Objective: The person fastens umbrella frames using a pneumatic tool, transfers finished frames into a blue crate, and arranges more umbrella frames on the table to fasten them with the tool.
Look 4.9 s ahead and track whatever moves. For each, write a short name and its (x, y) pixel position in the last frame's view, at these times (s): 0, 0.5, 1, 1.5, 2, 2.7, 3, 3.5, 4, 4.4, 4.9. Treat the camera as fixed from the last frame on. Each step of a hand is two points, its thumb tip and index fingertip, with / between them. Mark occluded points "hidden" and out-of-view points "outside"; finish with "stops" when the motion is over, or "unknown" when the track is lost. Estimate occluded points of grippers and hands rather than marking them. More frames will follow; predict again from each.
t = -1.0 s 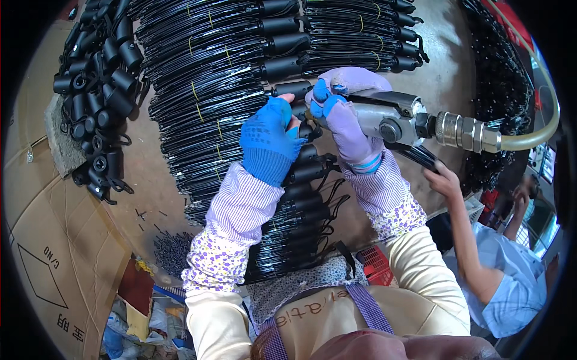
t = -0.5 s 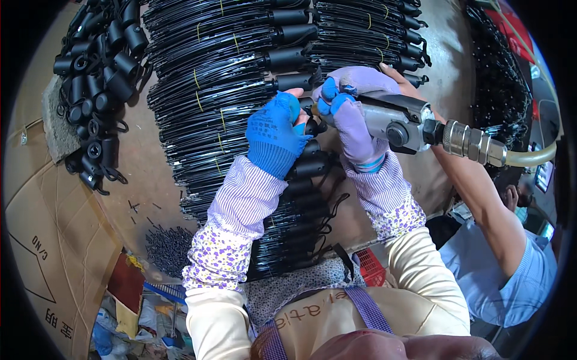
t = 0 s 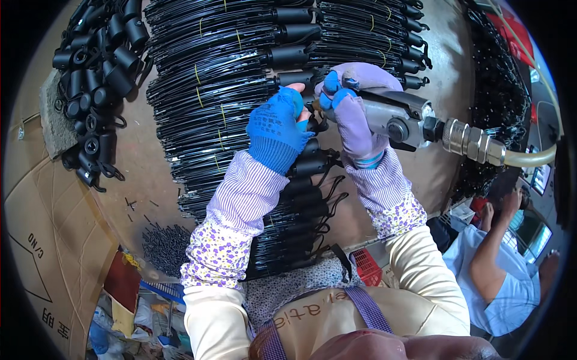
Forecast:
silver pneumatic tool with air hose: (393, 118) (381, 112) (412, 122) (399, 146) (392, 139) (385, 137) (389, 129) (392, 124) (415, 154) (398, 166) (389, 159)
black folded umbrella frame with handle: (242, 114) (244, 113) (234, 111) (234, 129) (233, 131) (236, 127) (238, 125) (242, 125) (235, 132) (237, 139) (234, 140)
left hand: (301, 117)/(302, 92) (304, 116)/(304, 92) (296, 114)/(297, 97) (297, 134)/(304, 120) (296, 139)/(305, 122) (297, 126)/(297, 121) (302, 123)/(301, 117) (304, 119)/(305, 115) (301, 122)/(306, 113) (300, 145)/(319, 123) (295, 145)/(301, 121)
right hand: (335, 91)/(333, 69) (321, 93)/(303, 86) (343, 99)/(341, 85) (340, 121)/(345, 113) (328, 117)/(329, 98) (320, 115)/(320, 96) (328, 112)/(329, 94) (329, 104)/(325, 104) (358, 125)/(358, 109) (341, 145)/(344, 130) (330, 140)/(327, 119)

